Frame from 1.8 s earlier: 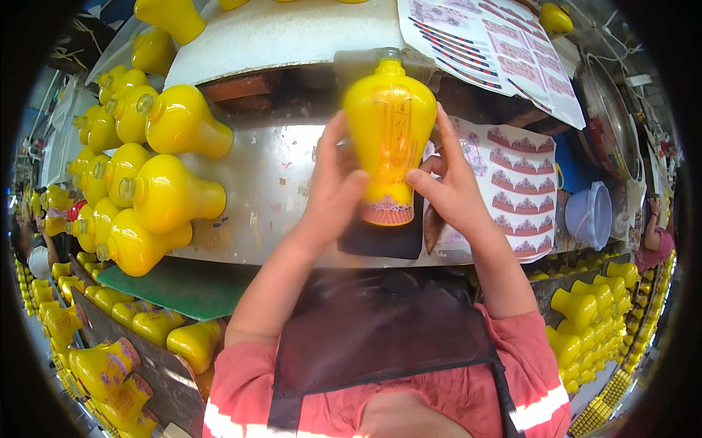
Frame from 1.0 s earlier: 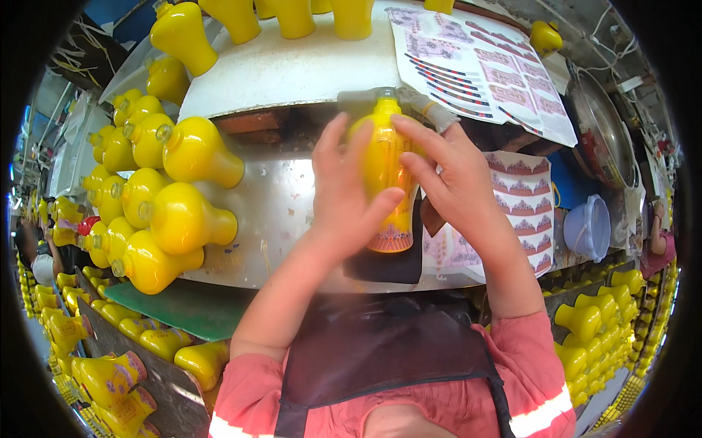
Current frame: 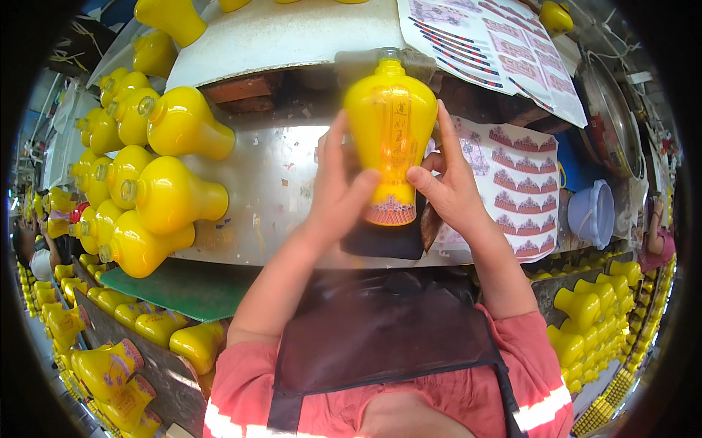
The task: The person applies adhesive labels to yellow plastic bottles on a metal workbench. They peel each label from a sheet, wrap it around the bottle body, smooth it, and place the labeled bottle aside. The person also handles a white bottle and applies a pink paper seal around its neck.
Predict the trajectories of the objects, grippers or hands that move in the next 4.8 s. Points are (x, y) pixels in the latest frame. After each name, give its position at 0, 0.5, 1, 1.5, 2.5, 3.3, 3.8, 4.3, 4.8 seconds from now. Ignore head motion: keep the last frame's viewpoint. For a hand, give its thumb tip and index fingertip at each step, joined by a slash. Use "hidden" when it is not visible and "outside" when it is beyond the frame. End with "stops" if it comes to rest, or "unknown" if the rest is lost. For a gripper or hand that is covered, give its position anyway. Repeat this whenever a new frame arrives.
brown flat scraper: (430, 224) (425, 224) (425, 221) (424, 216) (434, 229) (440, 227) (440, 175) (440, 179) (450, 180)
left hand: (373, 170)/(340, 115) (381, 168)/(343, 113) (361, 114)/(344, 77) (374, 91)/(375, 81) (375, 166)/(341, 115) (384, 174)/(341, 112) (397, 178)/(343, 111) stops
right hand: (409, 174)/(438, 107) (409, 167)/(438, 109) (405, 165)/(439, 107) (398, 166)/(437, 104) (414, 169)/(437, 107) (415, 168)/(435, 106) (401, 111)/(423, 83) (410, 128)/(395, 99) (422, 107)/(410, 83)

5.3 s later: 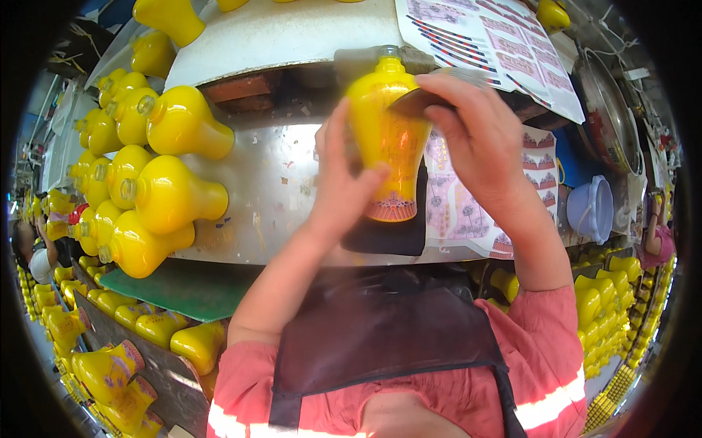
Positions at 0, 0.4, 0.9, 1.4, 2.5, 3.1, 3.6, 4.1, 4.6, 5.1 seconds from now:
brown flat scraper: (415, 103) (425, 188) (437, 210) (448, 156) (423, 182) (423, 185) (423, 185) (426, 185) (438, 180) (408, 71)
left hand: (387, 165)/(342, 106) (366, 161)/(342, 115) (368, 165)/(343, 115) (374, 170)/(341, 120) (378, 94)/(368, 74) (377, 83)/(373, 74) (377, 96)/(375, 79) (377, 98)/(369, 76) (374, 91)/(376, 77) (391, 102)/(380, 77)
right hand: (437, 123)/(423, 103) (436, 187)/(430, 169) (415, 165)/(417, 119) (448, 141)/(434, 130) (413, 130)/(410, 93) (397, 137)/(402, 84) (399, 136)/(405, 84) (400, 134)/(408, 85) (422, 117)/(425, 75) (416, 64)/(410, 42)

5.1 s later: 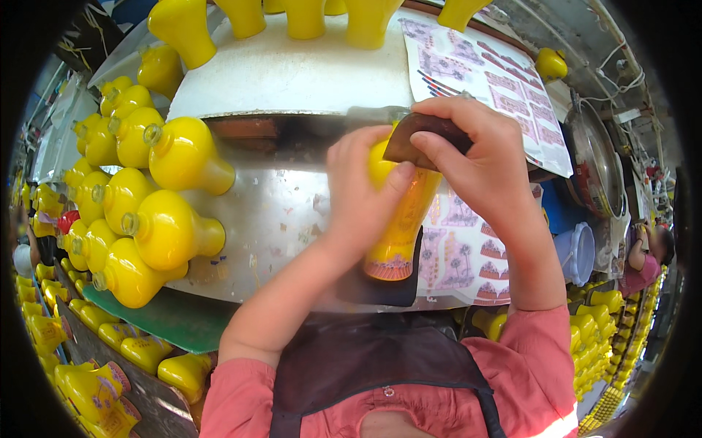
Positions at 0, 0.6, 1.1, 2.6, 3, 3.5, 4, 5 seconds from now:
brown flat scraper: (419, 138) (377, 224) (417, 210) (417, 131) (413, 169) (393, 245) (434, 236) (424, 264)
left hand: (397, 164)/(388, 136) (368, 139)/(387, 129) (387, 148)/(382, 129) (401, 156)/(380, 128) (385, 129)/(387, 122) (402, 156)/(400, 135) (377, 177)/(351, 136) (397, 183)/(363, 130)
right hand: (427, 132)/(425, 109) (400, 256)/(392, 245) (430, 229)/(424, 216) (425, 129)/(418, 113) (435, 197)/(426, 185) (412, 254)/(412, 251) (442, 220)/(432, 195) (397, 227)/(401, 181)

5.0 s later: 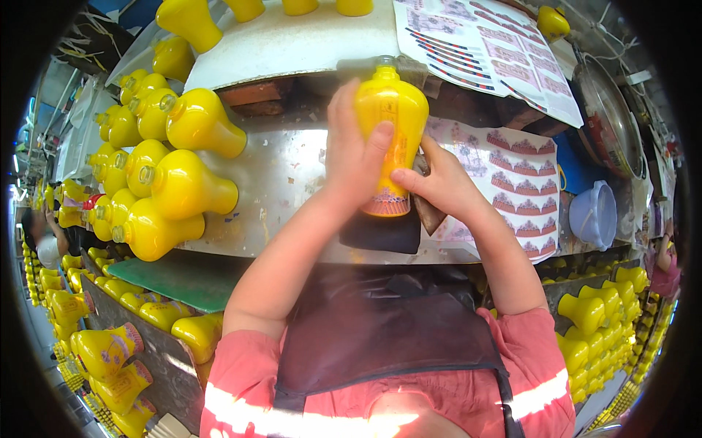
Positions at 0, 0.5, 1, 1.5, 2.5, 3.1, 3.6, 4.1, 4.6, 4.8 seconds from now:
brown flat scraper: (429, 210) (430, 206) (420, 77) (418, 93) (415, 125) (408, 110) (501, 245) (490, 267) (479, 286) (506, 267)
purple flower decal: (456, 212) (456, 212) (456, 212) (456, 212) (456, 212) (456, 212) (456, 212) (456, 212) (454, 215) (475, 227)
left hand: (389, 125)/(354, 82) (384, 125)/(357, 83) (385, 132)/(355, 83) (367, 85)/(369, 85) (361, 94)/(367, 83) (338, 103)/(372, 101) (339, 104)/(373, 104) (369, 124)/(355, 97) (378, 130)/(358, 95) (381, 134)/(362, 97)
right hand: (395, 169)/(401, 130) (403, 167)/(409, 149) (422, 84)/(422, 58) (406, 87)/(403, 61) (421, 157)/(425, 136) (427, 134)/(419, 102) (507, 200)/(502, 208) (449, 265)/(458, 231) (472, 253)/(474, 246) (490, 219)/(485, 228)

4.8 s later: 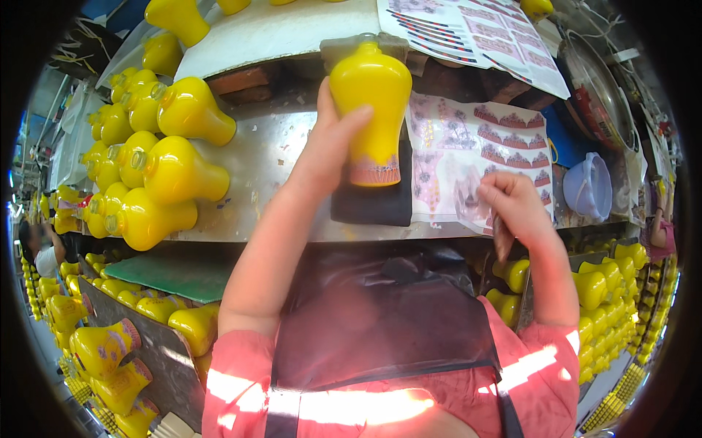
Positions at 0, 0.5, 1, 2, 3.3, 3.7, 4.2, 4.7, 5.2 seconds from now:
brown flat scraper: (502, 238) hidden hidden (425, 178) (422, 176) (423, 177) (423, 176) (424, 175) (431, 173)
purple flower decal: (466, 195) (374, 87) (378, 108) stops
left hand: (366, 108)/(347, 76) (341, 79)/(326, 64) (363, 98)/(334, 67) (356, 130)/(328, 92) (361, 140)/(329, 88) (360, 141)/(328, 88) (360, 142)/(329, 87) (361, 141)/(329, 88) (360, 133)/(325, 77)
right hand: (482, 190)/(478, 199) (395, 144)/(397, 131) (396, 189)/(374, 162) (401, 137)/(411, 78) (391, 138)/(411, 71) (392, 138)/(412, 72) (393, 138)/(412, 72) (393, 137)/(411, 71) (404, 122)/(420, 71)

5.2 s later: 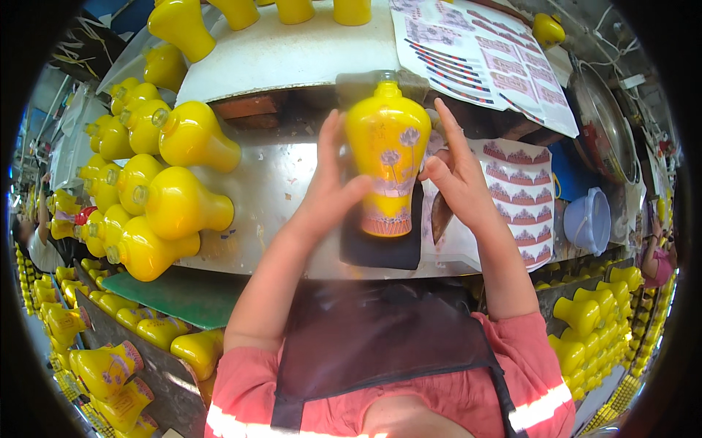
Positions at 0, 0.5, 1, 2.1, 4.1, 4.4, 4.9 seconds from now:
brown flat scraper: (440, 217) (430, 209) (439, 200) (438, 220) (464, 125) (412, 125) (405, 151)
left hand: (374, 178)/(338, 112) (403, 169)/(369, 104) (398, 177)/(350, 104) (386, 180)/(343, 115) (404, 173)/(387, 111) (402, 171)/(378, 102) (371, 132)/(358, 101)
right hand: (418, 166)/(435, 109) (401, 168)/(423, 104) (420, 151)/(420, 96) (408, 188)/(429, 110) (432, 92)/(423, 76) (419, 115)/(411, 96) (418, 190)/(409, 178)

